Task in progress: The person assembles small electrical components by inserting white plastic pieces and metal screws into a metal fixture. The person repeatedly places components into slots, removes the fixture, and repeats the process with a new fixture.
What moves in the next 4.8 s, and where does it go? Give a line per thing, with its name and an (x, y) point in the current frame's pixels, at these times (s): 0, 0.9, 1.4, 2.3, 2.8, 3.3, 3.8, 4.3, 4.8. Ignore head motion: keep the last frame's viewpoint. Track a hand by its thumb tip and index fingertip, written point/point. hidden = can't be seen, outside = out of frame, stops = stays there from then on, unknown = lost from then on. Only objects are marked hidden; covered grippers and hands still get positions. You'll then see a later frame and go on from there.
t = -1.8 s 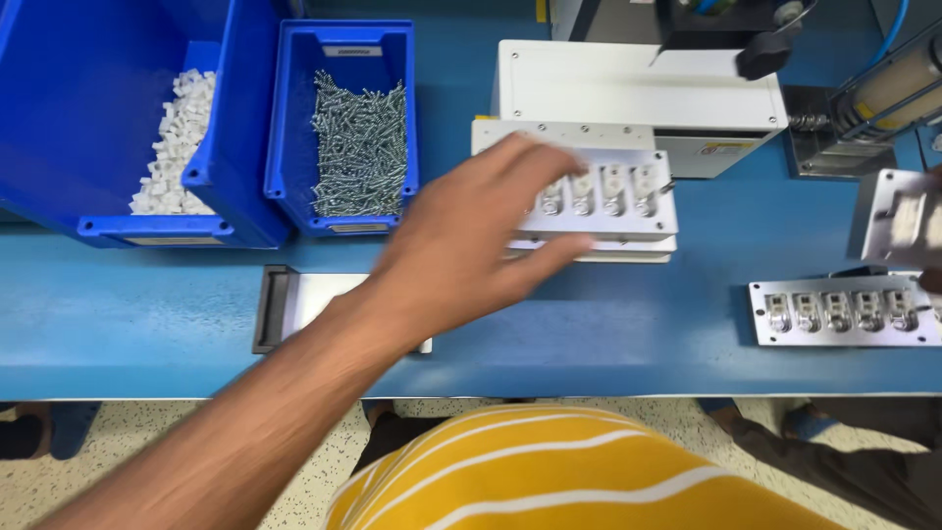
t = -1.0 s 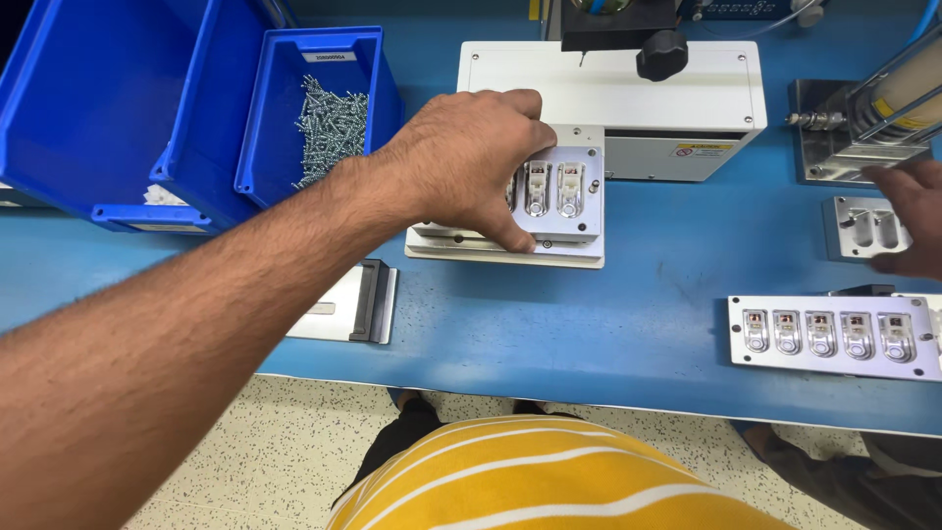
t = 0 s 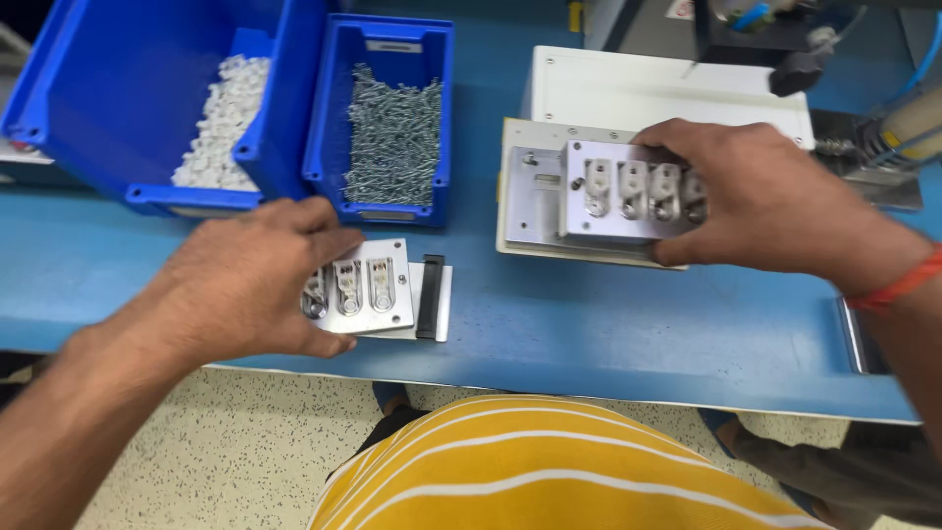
five-slot metal fixture plate: (327, 287) (365, 294) (364, 307) stops
five-slot metal fixture plate: (655, 191) (603, 227) stops
bunch of small metal springs: hidden hidden hidden hidden (381, 161) (402, 163) (366, 243) (309, 332) (294, 299)
left hand: (338, 361)/(344, 241) (365, 345)/(394, 257) (438, 349)/(469, 237) (421, 199)/(421, 160) (394, 153)/(399, 161) (391, 149)/(407, 143) (352, 243)/(377, 229) (328, 294)/(350, 287) (286, 288)/(303, 297)
right hand: (666, 261)/(661, 144) (702, 246)/(756, 154) (803, 39)/(800, 12) (746, 304)/(758, 280) (597, 407)/(607, 376) (483, 399)/(488, 378) (379, 297)/(393, 268) (325, 320)/(317, 297) (403, 306)/(408, 294)

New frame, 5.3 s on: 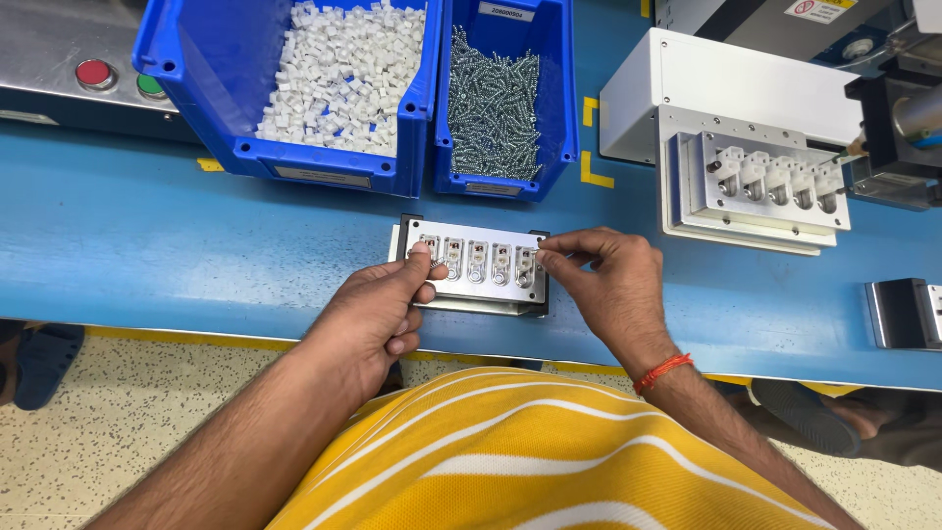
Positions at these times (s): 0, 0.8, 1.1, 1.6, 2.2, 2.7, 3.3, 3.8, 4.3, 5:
bunch of small metal springs: (428, 259) (434, 266) (482, 264) (445, 299) (457, 269) (471, 266) (462, 288) (453, 242) (426, 236) (448, 253)
left hand: (425, 248)/(445, 279) (436, 254)/(451, 289) (483, 256)/(486, 287) (460, 279)/(476, 278) (470, 286)/(477, 252) (478, 275)/(492, 255) (471, 286)/(489, 259) (458, 248)/(465, 229) (429, 235)/(443, 230) (446, 256)/(460, 267)
right hand: (543, 259)/(545, 248) (529, 271)/(531, 259) (514, 281)/(513, 262) (518, 266)/(521, 254) (498, 254)/(497, 238) (485, 273)/(481, 253) (486, 278)/(484, 262) (484, 259)/(483, 250) (494, 251)/(497, 244) (459, 261)/(459, 244)

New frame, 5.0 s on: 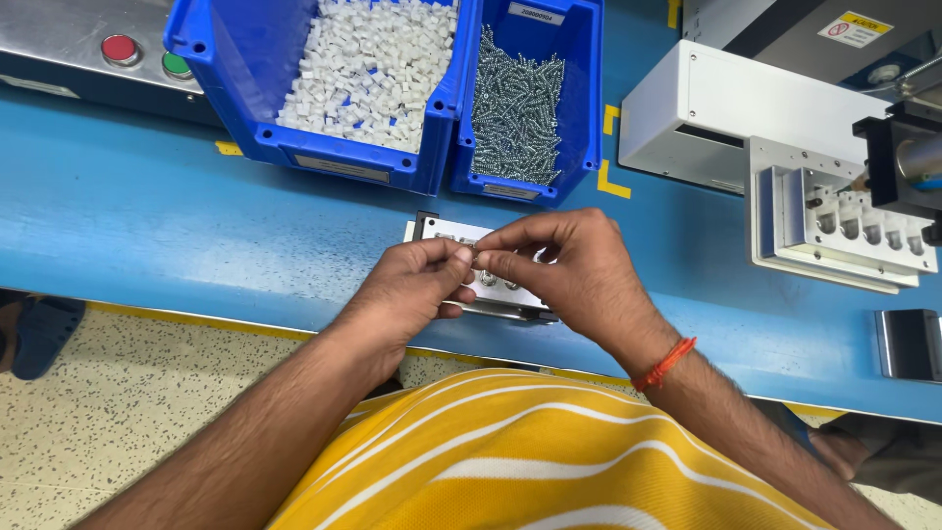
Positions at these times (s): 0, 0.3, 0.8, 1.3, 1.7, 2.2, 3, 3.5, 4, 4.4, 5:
small metal spring: hidden hidden hidden hidden hidden hidden (658, 150) (677, 118) (468, 234) (420, 245) hidden
left hand: (468, 258)/(480, 269) (464, 241)/(472, 253) (400, 228)/(409, 233) (470, 201)/(469, 188) (530, 140)/(538, 136) (541, 132)/(534, 127) (654, 128)/(647, 131) (597, 122)/(578, 114) unknown
right hand: (484, 264)/(484, 247) (490, 255)/(490, 240) (480, 251)/(480, 238) (473, 256)/(477, 242) (556, 306)/(556, 286) (634, 296)/(636, 281) (678, 155)/(676, 135) (700, 136)/(688, 134) (480, 245)/(483, 233) (428, 249)/(430, 243) (414, 233)/(419, 220)

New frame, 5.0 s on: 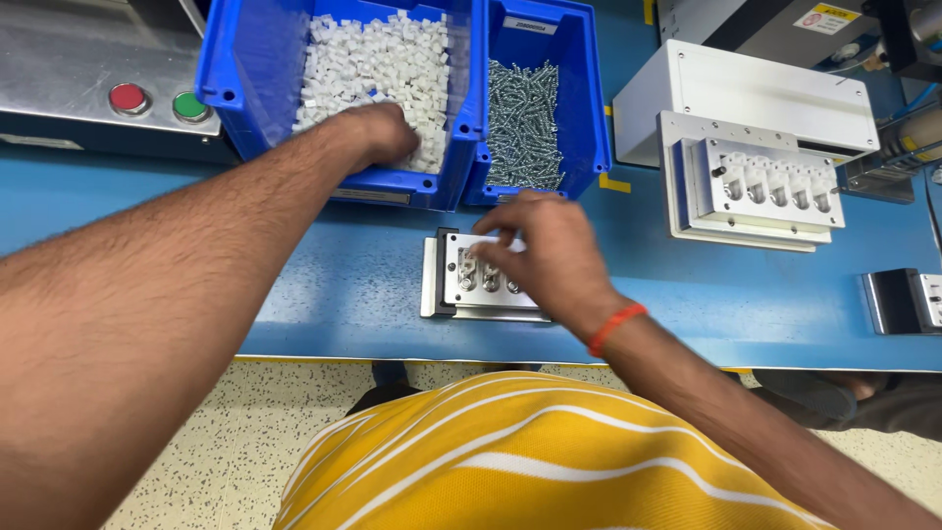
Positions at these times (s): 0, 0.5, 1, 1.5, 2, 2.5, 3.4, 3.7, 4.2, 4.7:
handful of white plastic pieces: hidden (388, 106) (387, 87) (513, 155) (561, 248) (480, 281) (473, 280) (493, 280) (496, 286) (499, 292)
left hand: (409, 138)/(400, 128) (389, 74)/(400, 82) (397, 34)/(405, 68) (515, 78)/(539, 126) (597, 163)/(607, 208) (494, 250)/(518, 250) (474, 226)/(510, 261) (498, 226)/(526, 272) (558, 219)/(564, 284) (517, 266)/(538, 263)
right hand: (480, 251)/(481, 239) (556, 235)/(555, 225) (574, 193)/(564, 184) (609, 175)/(609, 136) (631, 213)/(626, 184) (598, 258)/(590, 249) (573, 255)/(568, 256) (572, 250)/(563, 239) (578, 258)/(565, 232) (573, 247)/(562, 246)

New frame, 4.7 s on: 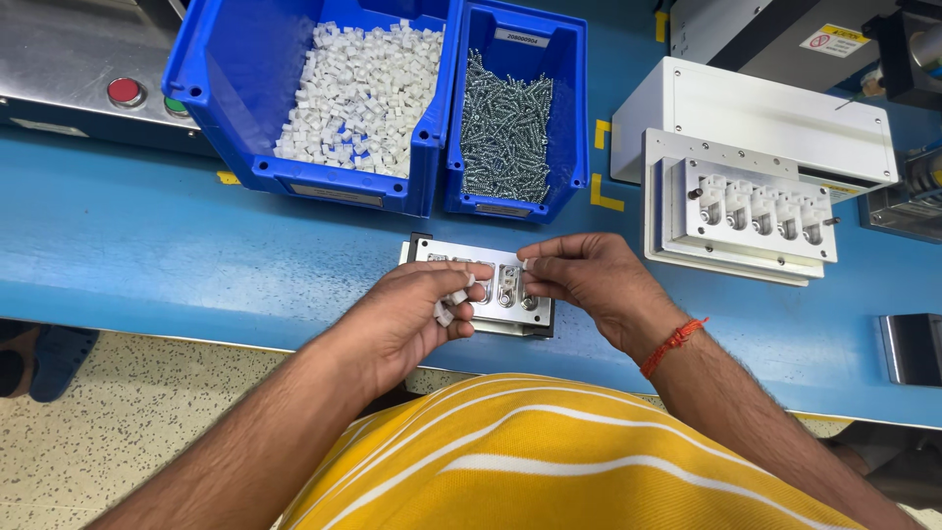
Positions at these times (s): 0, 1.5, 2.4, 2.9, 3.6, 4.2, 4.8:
handful of white plastic pieces: (449, 303) (449, 290) (386, 307) (402, 290) (402, 284) (390, 270) (402, 265)
left hand: (467, 278)/(493, 277) (458, 230)/(472, 254) (416, 265)/(428, 258) (422, 273)/(436, 259) (424, 264)/(434, 258) (383, 265)/(401, 263) (396, 269)/(409, 261)
right hand: (534, 263)/(526, 262) (477, 256)/(471, 239) (489, 268)/(494, 265) (479, 268)/(486, 258) (474, 256)/(471, 252) (462, 263)/(468, 263) (459, 265)/(462, 257)

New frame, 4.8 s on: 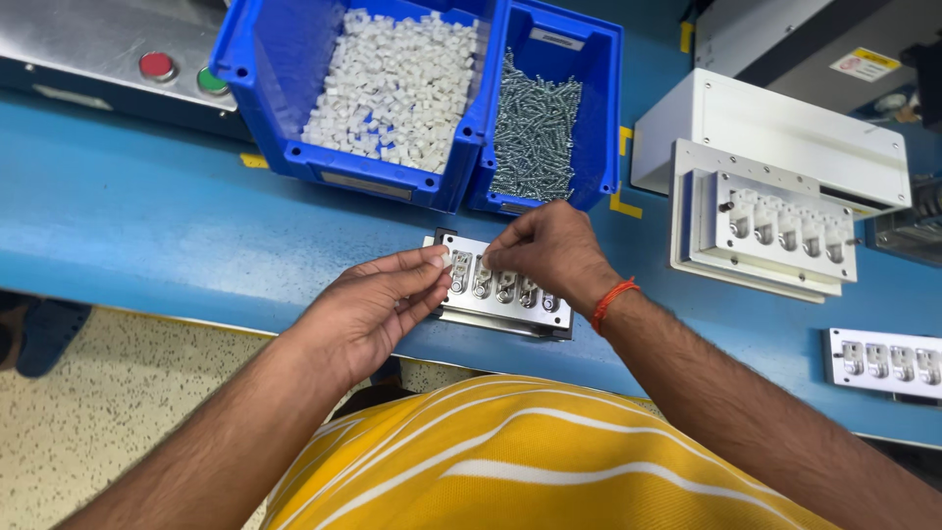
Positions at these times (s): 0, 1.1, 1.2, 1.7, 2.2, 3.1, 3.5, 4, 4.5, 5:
white assembled switch components: hidden hidden hidden hidden (461, 250) (505, 279) (488, 227) (445, 274) (436, 262) (370, 248)
white assembled switch components: hidden hidden hidden hidden (489, 258) (534, 283) (622, 289) (579, 294) hidden hidden
left hand: (434, 266)/(445, 258) (385, 120)/(382, 106) (386, 183)/(388, 179) (441, 292)/(434, 253) (468, 262)/(459, 233) (509, 304)/(506, 266) (508, 229)/(504, 223) (436, 233)/(462, 243) (449, 201)/(496, 203) (351, 196)/(380, 188)
right hand: (491, 264)/(493, 257) (467, 259)/(470, 259) (467, 261)/(470, 260) (461, 262)/(469, 255) (495, 270)/(502, 243) (526, 295)/(533, 266) (638, 268)/(621, 271) (554, 300)/(561, 270) (459, 273)/(456, 225) (379, 281)/(355, 203)

